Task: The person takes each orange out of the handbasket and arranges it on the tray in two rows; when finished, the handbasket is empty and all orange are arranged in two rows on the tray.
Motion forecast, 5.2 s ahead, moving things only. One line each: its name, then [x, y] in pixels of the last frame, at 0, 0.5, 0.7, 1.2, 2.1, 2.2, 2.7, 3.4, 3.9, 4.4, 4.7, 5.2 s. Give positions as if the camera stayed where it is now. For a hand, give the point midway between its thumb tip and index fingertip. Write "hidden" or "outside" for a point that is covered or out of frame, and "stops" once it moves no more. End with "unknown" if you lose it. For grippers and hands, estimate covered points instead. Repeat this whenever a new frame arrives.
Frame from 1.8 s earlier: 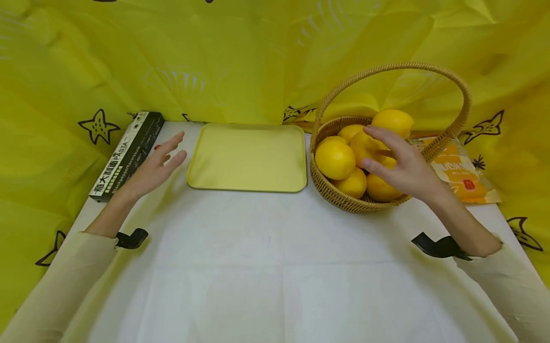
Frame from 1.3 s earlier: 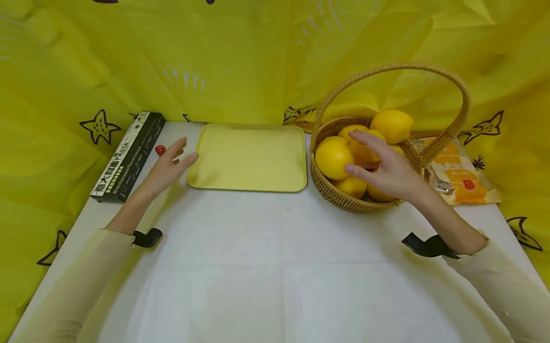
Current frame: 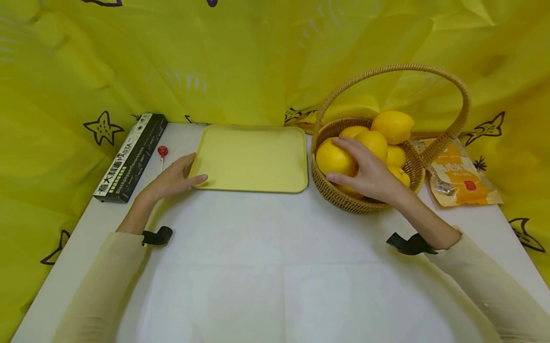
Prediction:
orange: [336, 159] [335, 159] [335, 159] [335, 159] [340, 156] [340, 157] [327, 165] [272, 162] [236, 144] [210, 128] [204, 125] [206, 125]
right hand: [335, 158] [335, 158] [335, 158] [335, 157] [343, 152] [343, 154] [329, 161] [277, 155] [240, 138] [210, 119] [205, 116] [206, 117]

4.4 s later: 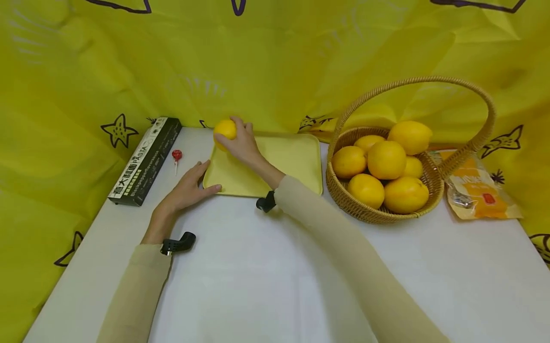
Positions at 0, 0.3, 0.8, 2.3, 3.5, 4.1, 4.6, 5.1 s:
right hand: [227, 124] [221, 121] [222, 122] [234, 152] [368, 199] [391, 155] [386, 155] [385, 158]

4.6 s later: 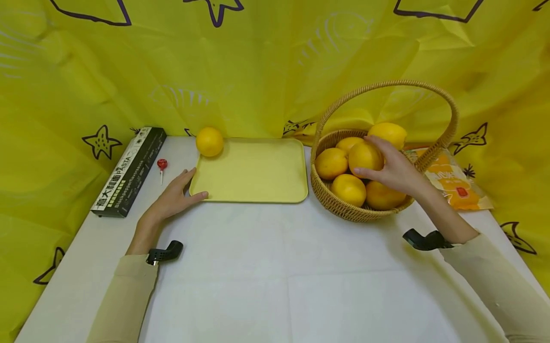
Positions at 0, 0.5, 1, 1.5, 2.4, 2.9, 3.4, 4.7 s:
orange: [365, 160] [364, 160] [364, 160] [374, 149] [335, 164] [286, 163] [249, 141] [236, 138]
right hand: [365, 154] [365, 158] [365, 158] [377, 145] [344, 158] [295, 152] [257, 133] [238, 129]

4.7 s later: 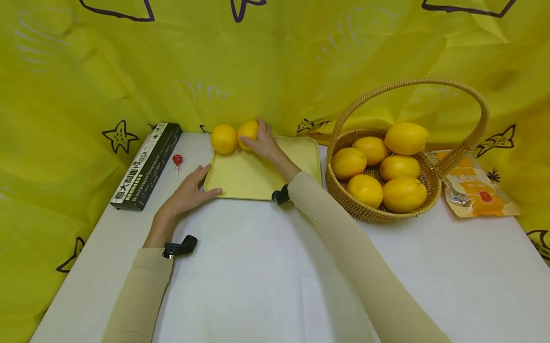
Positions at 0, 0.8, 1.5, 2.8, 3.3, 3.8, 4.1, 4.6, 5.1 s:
orange: [250, 135] [251, 137] [270, 141] stops
orange: [407, 138] [407, 138] [407, 138] [407, 138] [407, 138] [405, 138] [406, 138] [405, 138] [401, 153]
right hand: [253, 126] [252, 129] [282, 196] [403, 151] [414, 121] [411, 123] [411, 125] [408, 127] [402, 140]

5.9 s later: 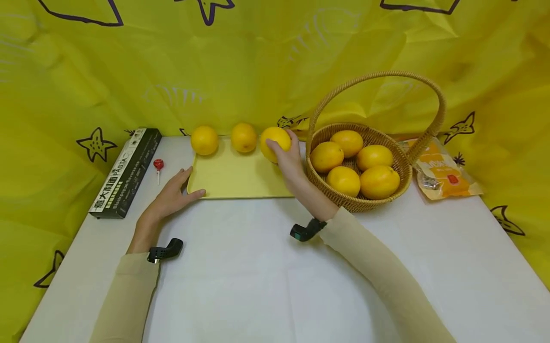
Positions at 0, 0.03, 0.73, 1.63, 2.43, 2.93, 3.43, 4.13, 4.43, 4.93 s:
orange: [275, 144] [274, 143] [259, 137] stops
right hand: [280, 134] [279, 132] [262, 128] [262, 129] [272, 185] [336, 198] [355, 167] [341, 148] [331, 148] [323, 148]

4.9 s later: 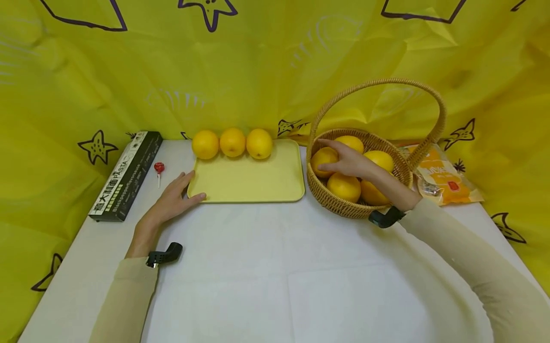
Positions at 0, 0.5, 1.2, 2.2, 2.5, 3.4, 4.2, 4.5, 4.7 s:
orange: [326, 162] [326, 161] [327, 161] [333, 148] [349, 148] [276, 166] [285, 140] stops
right hand: [323, 153] [323, 155] [322, 154] [333, 142] [358, 138] [283, 154] [289, 131] stops

